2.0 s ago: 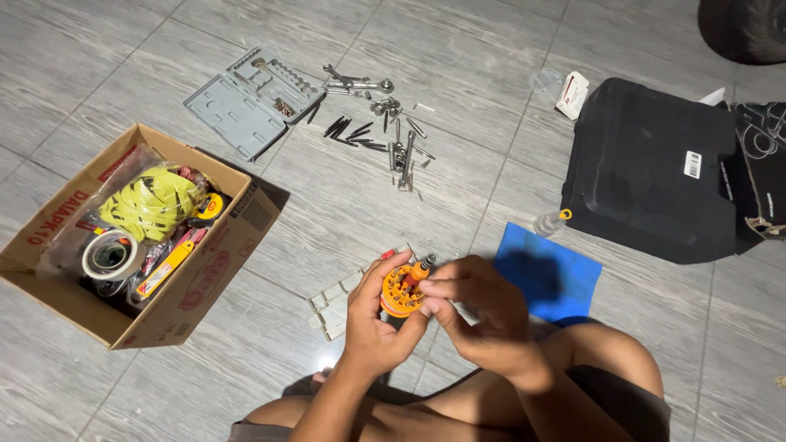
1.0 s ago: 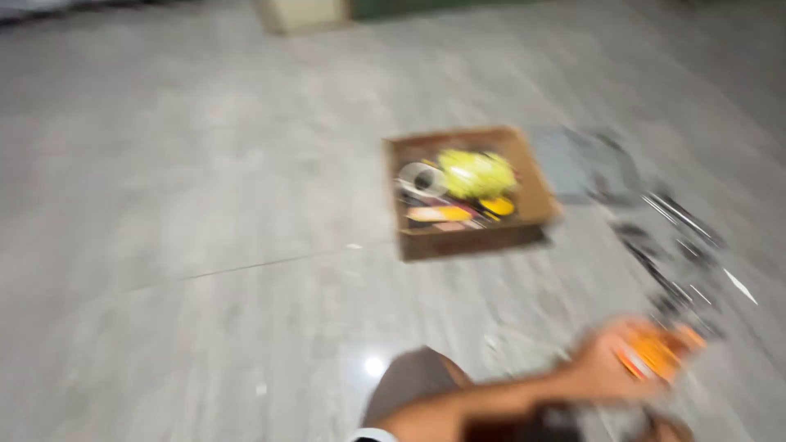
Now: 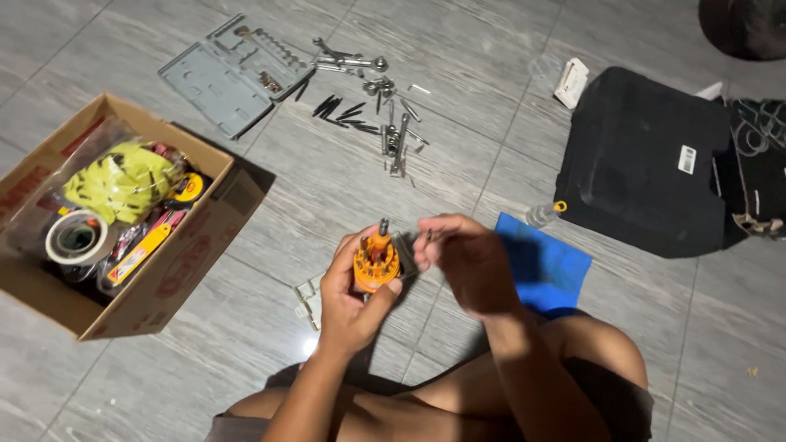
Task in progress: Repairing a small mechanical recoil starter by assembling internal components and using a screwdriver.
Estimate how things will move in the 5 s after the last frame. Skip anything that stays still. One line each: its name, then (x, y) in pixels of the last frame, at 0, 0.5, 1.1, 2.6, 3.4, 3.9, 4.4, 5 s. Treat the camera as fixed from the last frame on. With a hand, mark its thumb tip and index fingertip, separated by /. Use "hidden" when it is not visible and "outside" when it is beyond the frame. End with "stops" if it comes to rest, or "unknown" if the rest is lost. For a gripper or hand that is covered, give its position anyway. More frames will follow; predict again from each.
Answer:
orange screwdriver with bit holder: (376, 264) (385, 284) (379, 282) (378, 279) (375, 278) (325, 255) (319, 249) (334, 247)
small metal screwdriver bit: (434, 235) (410, 255) (425, 275) (403, 279) (392, 282) hidden hidden hidden
left hand: (396, 280)/(375, 227) (409, 302)/(388, 238) (409, 298)/(384, 246) (403, 287)/(383, 247) (401, 287)/(379, 244) (356, 263)/(325, 230) (347, 253)/(318, 224) (361, 253)/(334, 222)
right hand: (424, 247)/(420, 226) (422, 288)/(417, 256) (415, 288)/(421, 263) (402, 286)/(409, 275) (398, 285)/(400, 279) (429, 240)/(434, 226) (413, 187)/(413, 181) (435, 228)/(435, 222)

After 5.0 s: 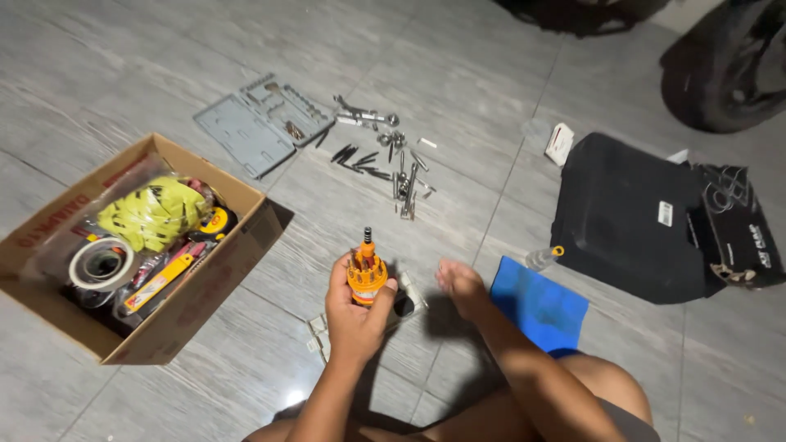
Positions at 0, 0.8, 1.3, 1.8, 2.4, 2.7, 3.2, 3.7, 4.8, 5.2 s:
orange screwdriver with bit holder: (366, 275) (422, 316) (432, 314) (434, 313) (437, 312) (436, 313) (434, 311) (431, 311) (372, 285) (361, 274)
small metal screwdriver bit: hidden (472, 310) (461, 310) (463, 314) (462, 316) (461, 316) (460, 313) (456, 316) hidden hidden
left hand: (392, 282)/(366, 253) (444, 329)/(423, 287) (450, 331)/(426, 289) (449, 333)/(431, 286) (451, 331)/(436, 284) (451, 331)/(435, 284) (450, 330)/(433, 284) (445, 331)/(429, 283) (392, 301)/(366, 261) (380, 285)/(358, 250)
right hand: (444, 267)/(442, 263) (471, 323)/(465, 303) (462, 319)/(462, 304) (471, 317)/(475, 308) (471, 322)/(471, 318) (465, 321)/(466, 315) (462, 321)/(467, 310) (459, 321)/(464, 308) (439, 272)/(441, 260) (401, 226)/(414, 201)

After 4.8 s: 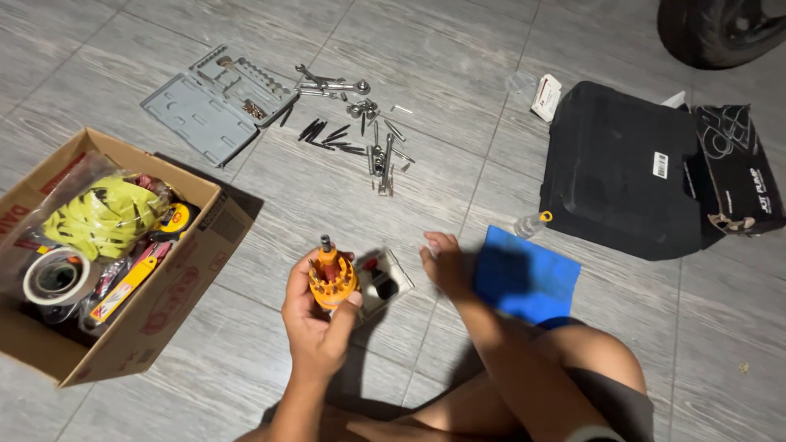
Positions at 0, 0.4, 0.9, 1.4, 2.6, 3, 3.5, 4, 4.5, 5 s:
orange screwdriver with bit holder: (333, 279) (321, 267) (329, 269) (359, 279) (388, 279) (392, 290) (396, 296) (401, 297) (401, 300) (386, 295)
small metal screwdriver bit: hidden hidden hidden hidden (429, 261) (436, 283) (431, 292) (424, 302) (418, 306) hidden
left hand: (355, 294)/(326, 252) (341, 278)/(317, 240) (347, 280)/(322, 241) (379, 292)/(361, 257) (412, 296)/(385, 251) (415, 306)/(387, 257) (420, 312)/(395, 264) (422, 312)/(399, 266) (421, 314)/(400, 268) (409, 308)/(383, 260)
right hand: (422, 247)/(424, 234) (379, 202)/(391, 173) (417, 221)/(415, 214) (450, 266)/(442, 262) (425, 274)/(430, 240) (420, 293)/(427, 255) (437, 293)/(432, 282) (432, 304)/(435, 290) (424, 309)/(425, 303) (444, 257)/(440, 251)

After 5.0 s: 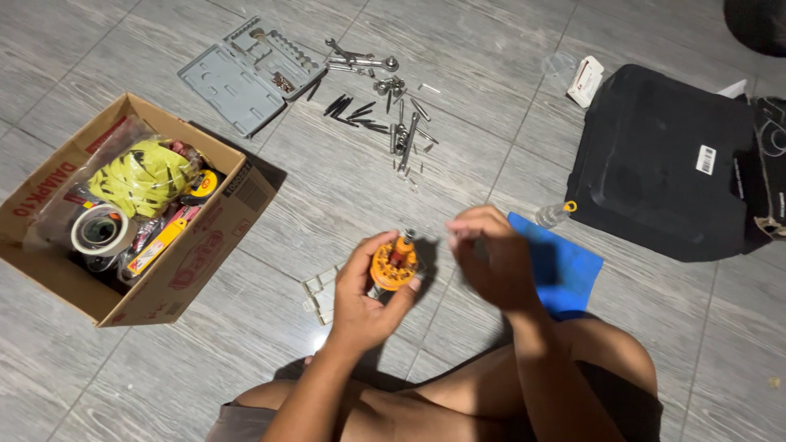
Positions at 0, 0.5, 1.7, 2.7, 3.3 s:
orange screwdriver with bit holder: (394, 265) (341, 239) (378, 259) (400, 265) (406, 271)
small metal screwdriver bit: hidden hidden (451, 236) (479, 242) (468, 255)
left hand: (416, 280)/(393, 232) (366, 251)/(332, 213) (396, 270)/(375, 228) (421, 281)/(402, 237) (425, 286)/(407, 241)
right hand: (455, 234)/(452, 228) (430, 231)/(431, 220) (454, 248)/(451, 239) (462, 253)/(488, 235) (457, 265)/(461, 248)

